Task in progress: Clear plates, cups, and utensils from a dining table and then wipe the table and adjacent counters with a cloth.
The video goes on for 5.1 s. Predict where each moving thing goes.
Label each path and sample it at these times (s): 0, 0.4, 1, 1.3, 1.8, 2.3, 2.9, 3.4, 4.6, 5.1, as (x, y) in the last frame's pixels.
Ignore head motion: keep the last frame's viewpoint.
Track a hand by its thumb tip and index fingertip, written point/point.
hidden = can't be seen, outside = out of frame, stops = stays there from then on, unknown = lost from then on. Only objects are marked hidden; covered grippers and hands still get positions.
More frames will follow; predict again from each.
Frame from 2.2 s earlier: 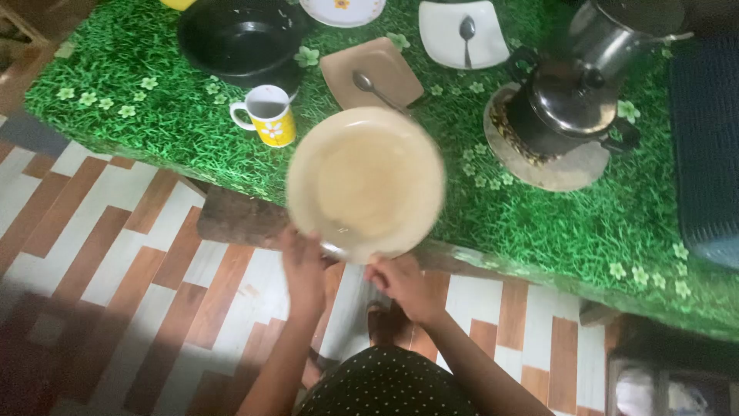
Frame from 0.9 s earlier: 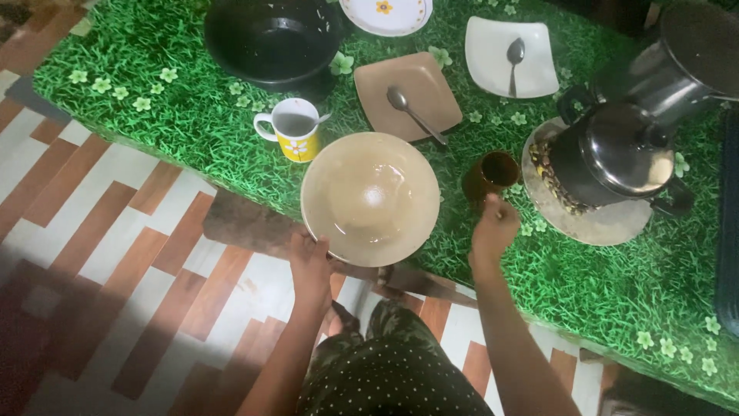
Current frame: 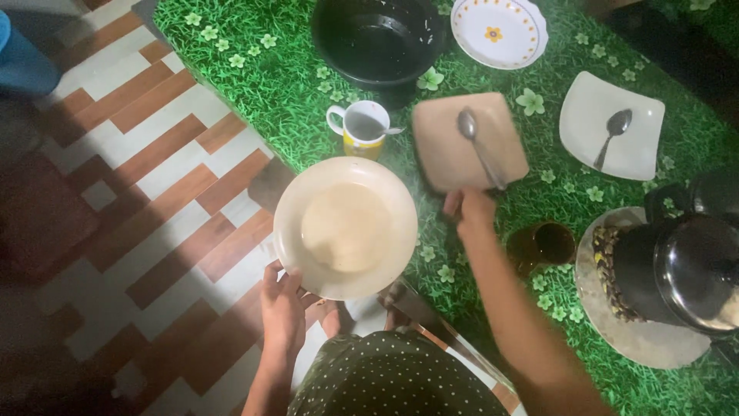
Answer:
beige round bowl: (345, 228) (348, 220) (340, 226) (338, 231) (432, 217) (435, 207) (442, 207) (442, 207) hidden hidden
tan square plate: (469, 142) (442, 211) (436, 208) stops
metal spoon: (479, 147) (429, 199) (419, 204) (423, 206) (451, 215) (429, 220) (437, 221) (431, 230) (411, 202) (423, 206)
white floral plate: (498, 31) (498, 31) (498, 31) (498, 31) (498, 31) (498, 31) (500, 33) (488, 72) (437, 210) (427, 202)
left hand: (295, 270)/(295, 257) (299, 261)/(299, 252) (293, 268)/(291, 259) (291, 270)/(289, 261) (381, 233)/(375, 219) (384, 219)/(379, 189) (408, 184)/(409, 163) (420, 192)/(416, 180) (408, 222)/(409, 207) (414, 218)/(419, 207)
right hand: (464, 185)/(458, 188) (448, 262)/(439, 264) (436, 224)/(447, 218) (444, 226)/(451, 226) (467, 254)/(469, 248) (446, 246)/(447, 245) (482, 78)/(469, 89) (483, 118)/(480, 118) (463, 263)/(452, 272) (455, 245)/(457, 249)

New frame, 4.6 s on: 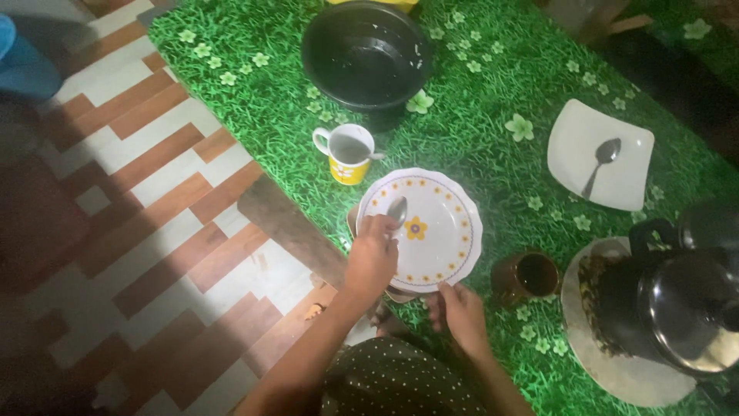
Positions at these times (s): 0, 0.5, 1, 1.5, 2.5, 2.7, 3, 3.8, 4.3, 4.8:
beige round bowl: hidden hidden hidden hidden (427, 240) (420, 240) (409, 242) hidden hidden (340, 313)
tan square plate: (398, 296) (398, 296) (396, 280) (372, 206) (410, 169) (403, 182) (394, 195) (280, 270) (337, 328) (347, 330)
metal spoon: (393, 220) (406, 224) (396, 236) (434, 236) (473, 226) (468, 235) (461, 247) (370, 281) (355, 264) (357, 260)
white floral plate: (419, 229) (411, 219) (410, 212) (446, 208) (500, 181) (492, 197) (483, 217) (357, 246) (349, 242) (361, 239)
black plastic bowl: (367, 55) (367, 55) (367, 55) (367, 55) (367, 55) (363, 55) (364, 59) (302, 234) (308, 301) (357, 237)
left hand: (389, 241)/(391, 225) (397, 236)/(402, 225) (362, 219)/(342, 194) (356, 187)/(329, 175) (375, 137)/(355, 137) (343, 94)/(334, 111) (349, 100)/(345, 105) (277, 285)/(288, 274) (273, 259)/(306, 269) (298, 255)/(304, 262)
right hand: (446, 283)/(435, 292) (439, 264)/(441, 268) (440, 260)/(447, 252) (475, 256)/(481, 239) (507, 284)/(518, 255) (514, 259)/(512, 240) (511, 278)/(508, 262) (422, 280)/(418, 257) (409, 274)/(412, 254) (458, 213)/(460, 232)

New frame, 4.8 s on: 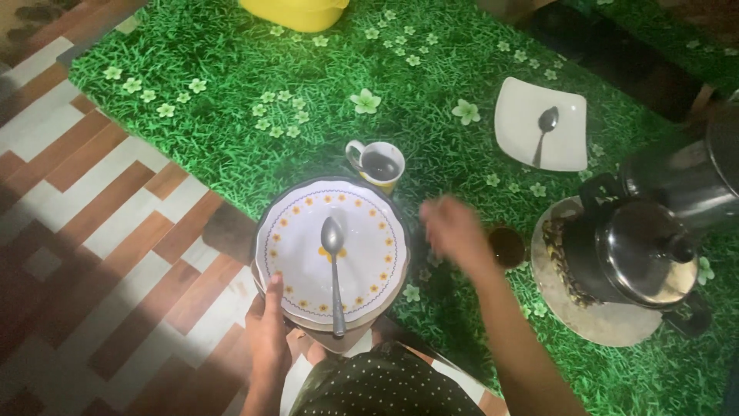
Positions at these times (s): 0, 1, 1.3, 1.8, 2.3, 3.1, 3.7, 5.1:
beige round bowl: (329, 327) (357, 316) (360, 313) (299, 266) hidden hidden hidden hidden
tan square plate: (338, 342) (341, 336) (347, 330) (322, 273) (318, 272) (309, 268) stops
metal spoon: (335, 272) (336, 264) (335, 264) (293, 221) (275, 183) (245, 209) (214, 236) (274, 203)
metal spoon: (544, 133) (513, 138) (512, 123) (417, 191) (409, 177) (376, 171) (296, 209) (305, 160)
white floral plate: (331, 252) (335, 246) (337, 245) (290, 204) (306, 247) stops
black plastic bowl: (330, 248) (338, 238) (329, 241) (257, 212) (132, 276) stops
white square plate: (542, 125) (510, 130) (507, 116) (402, 198) (397, 179) (358, 173) (278, 214) (287, 177)
brown mug: (505, 247) (505, 247) (505, 247) (505, 247) (505, 247) (505, 247) (505, 247) (473, 230)
left hand: (274, 279)/(282, 284) (279, 267)/(272, 267) (289, 268)/(272, 256) (252, 230)/(237, 222) (311, 224)/(282, 207) (243, 216)/(243, 207) (234, 257)/(225, 244) (251, 252)/(198, 241)
right hand: (423, 207)/(428, 223) (486, 166)/(479, 161) (495, 188)/(490, 188) (461, 263)/(452, 278) (449, 255)/(441, 264) (421, 252)/(413, 266) (350, 254)/(349, 270) (452, 250)/(441, 262)

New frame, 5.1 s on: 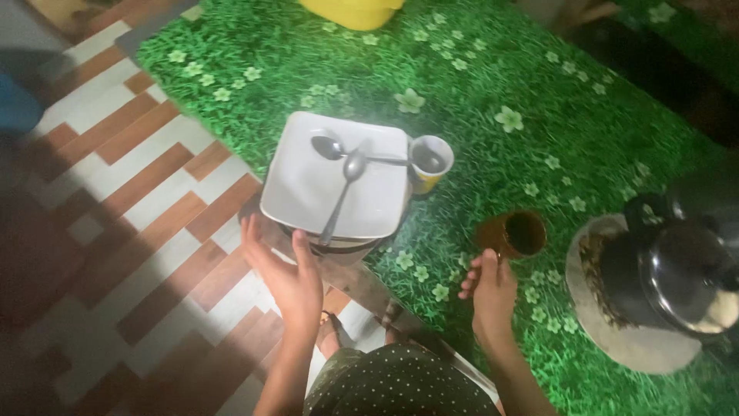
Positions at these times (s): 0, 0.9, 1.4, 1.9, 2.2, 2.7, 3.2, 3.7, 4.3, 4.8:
beige round bowl: hidden hidden (356, 238) (356, 238) (356, 238) (356, 238) (356, 238) (352, 247) (331, 250) (146, 267)
tan square plate: (346, 255) (346, 255) (346, 255) (346, 255) (346, 255) (346, 255) (346, 255) (355, 260) (333, 258) (133, 271)
metal spoon: (343, 194) (343, 194) (343, 194) (343, 194) (343, 194) (343, 194) (343, 194) (308, 217) (246, 212) outside
metal spoon: (356, 154) (356, 154) (356, 154) (356, 154) (356, 154) (356, 154) (356, 154) (332, 133) (256, 127) outside
white floral plate: (346, 243) (346, 243) (346, 243) (346, 243) (346, 243) (346, 243) (346, 243) (346, 234) (309, 237) (100, 256)
black plastic bowl: (277, 237) (277, 237) (277, 237) (277, 237) (277, 237) (277, 237) (277, 237) (221, 224) (98, 210) outside
white square plate: (338, 177) (338, 177) (338, 177) (338, 177) (338, 177) (338, 177) (338, 177) (341, 163) (280, 157) (13, 198)
brown mug: (513, 235) (308, 168) (312, 168) (312, 168) (312, 168) (312, 168) (312, 168) (321, 173) (266, 183) (33, 235)
yellow and white mug: (428, 163) (428, 163) (430, 161) (434, 161) (473, 154) (387, 161) (371, 170) (383, 175) (335, 159) (107, 180)
small metal teaspoon: hidden hidden hidden hidden hidden hidden hidden hidden (306, 178) (72, 212)
left hand: (302, 231)/(253, 217) (297, 202)/(263, 187) (302, 205)/(268, 187) (299, 206)/(269, 190) (299, 208)/(267, 190) (302, 207)/(268, 189) (303, 209)/(268, 191) (263, 159)/(273, 156) (221, 182)/(212, 171) outside
right hand: (490, 252)/(477, 264) (320, 199)/(327, 212) (437, 167)/(450, 148) (422, 181)/(430, 176) (455, 175)/(467, 171) (374, 190)/(382, 181) (352, 196)/(368, 182) (419, 167)/(404, 163) (346, 143)/(335, 133) (106, 152)/(112, 153)

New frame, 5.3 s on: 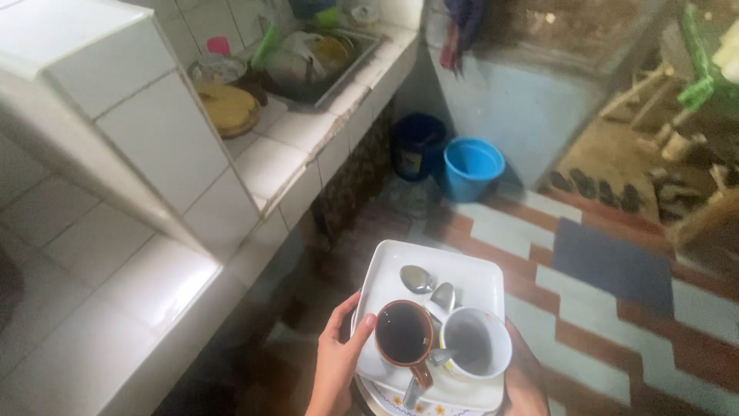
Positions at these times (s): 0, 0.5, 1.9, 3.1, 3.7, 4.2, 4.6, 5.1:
beige round bowl: (467, 414) (433, 201) (353, 17) outside outside stops
tan square plate: hidden hidden (363, 41) (342, 21) (340, 20) hidden hidden hidden
metal spoon: (413, 391) (418, 191) (342, 33) hidden hidden hidden hidden hidden
metal spoon: (420, 282) (402, 130) (312, 4) hidden hidden hidden hidden hidden
white floral plate: (421, 407) (429, 173) outside outside outside stops
black plastic bowl: (359, 399) hidden hidden outside outside stops
white square plate: (430, 324) (416, 147) outside outside outside stops
brown mug: (404, 335) (401, 162) (321, 16) (311, 39) (316, 4) outside stops
yellow and white mug: (472, 344) (441, 70) outside outside stops
small metal teaspoon: (442, 355) (430, 167) (324, 23) hidden hidden hidden hidden hidden
left hand: (376, 316)/(364, 298) (378, 155)/(365, 155) (316, 16)/(309, 31) (314, 44)/(300, 61) (318, 15)/(307, 25) outside outside outside
right hand: (494, 362)/(486, 349) (451, 150)/(445, 147) (344, 5)/(342, 8) (310, 3)/outside outside outside outside outside

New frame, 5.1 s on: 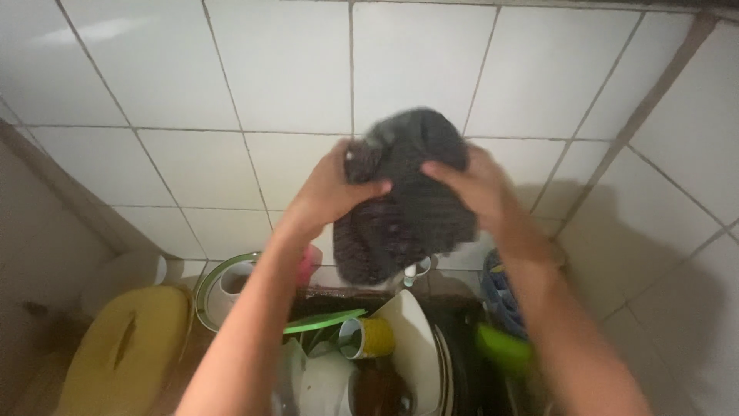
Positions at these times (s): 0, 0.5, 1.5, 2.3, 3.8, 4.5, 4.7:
dark gray cloth: (404, 194) (411, 207) (414, 206) (419, 219) hidden hidden hidden
red cloth: (404, 160) (404, 160) (404, 160) (428, 105) outside hidden hidden
left hand: (389, 180)/(356, 146) (399, 220)/(392, 209) (383, 220)/(375, 189) (411, 191)/(409, 183) outside unknown
right hand: (425, 163)/(425, 155) (448, 141)/(429, 150) (435, 218)/(444, 188) (450, 88)/(463, 67) outside unknown

